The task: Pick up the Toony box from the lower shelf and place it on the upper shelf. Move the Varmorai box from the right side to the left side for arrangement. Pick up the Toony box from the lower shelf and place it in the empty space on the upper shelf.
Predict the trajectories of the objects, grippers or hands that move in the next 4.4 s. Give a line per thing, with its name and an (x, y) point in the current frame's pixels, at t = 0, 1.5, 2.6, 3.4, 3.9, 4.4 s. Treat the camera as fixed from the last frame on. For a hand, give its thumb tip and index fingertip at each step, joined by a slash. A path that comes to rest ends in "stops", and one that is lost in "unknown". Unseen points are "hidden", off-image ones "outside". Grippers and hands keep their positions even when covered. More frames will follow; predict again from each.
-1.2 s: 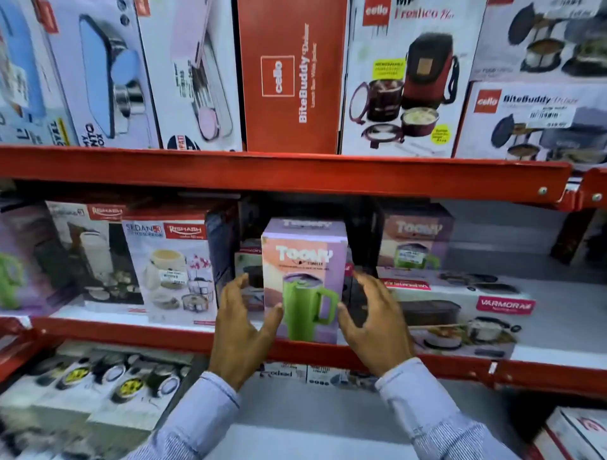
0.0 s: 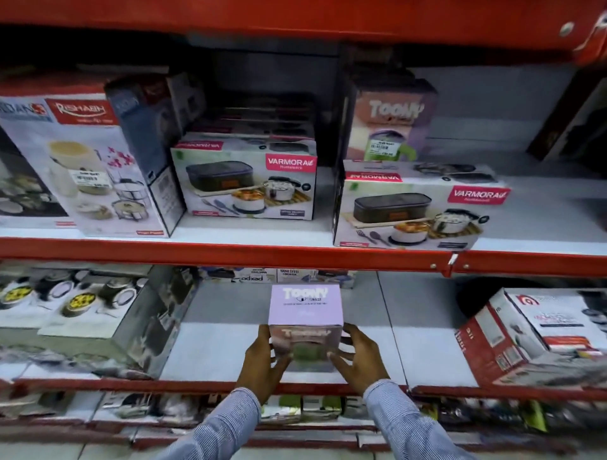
purple Toony tumbler box: (305, 327) (309, 325) (309, 325) (350, 312) (448, 164) (413, 182)
Varmora lunch box carton: (417, 207) (280, 189) (234, 204) stops
left hand: (287, 357)/(282, 335) (207, 211)/(186, 185) (258, 336)/(247, 305) (326, 336)/(297, 279) (407, 190)/(370, 134) (396, 180)/(377, 148)
right hand: (329, 355)/(331, 326) (351, 217)/(371, 189) (382, 319)/(382, 298) (391, 329)/(398, 293) (504, 184)/(524, 143) (449, 176)/(457, 151)

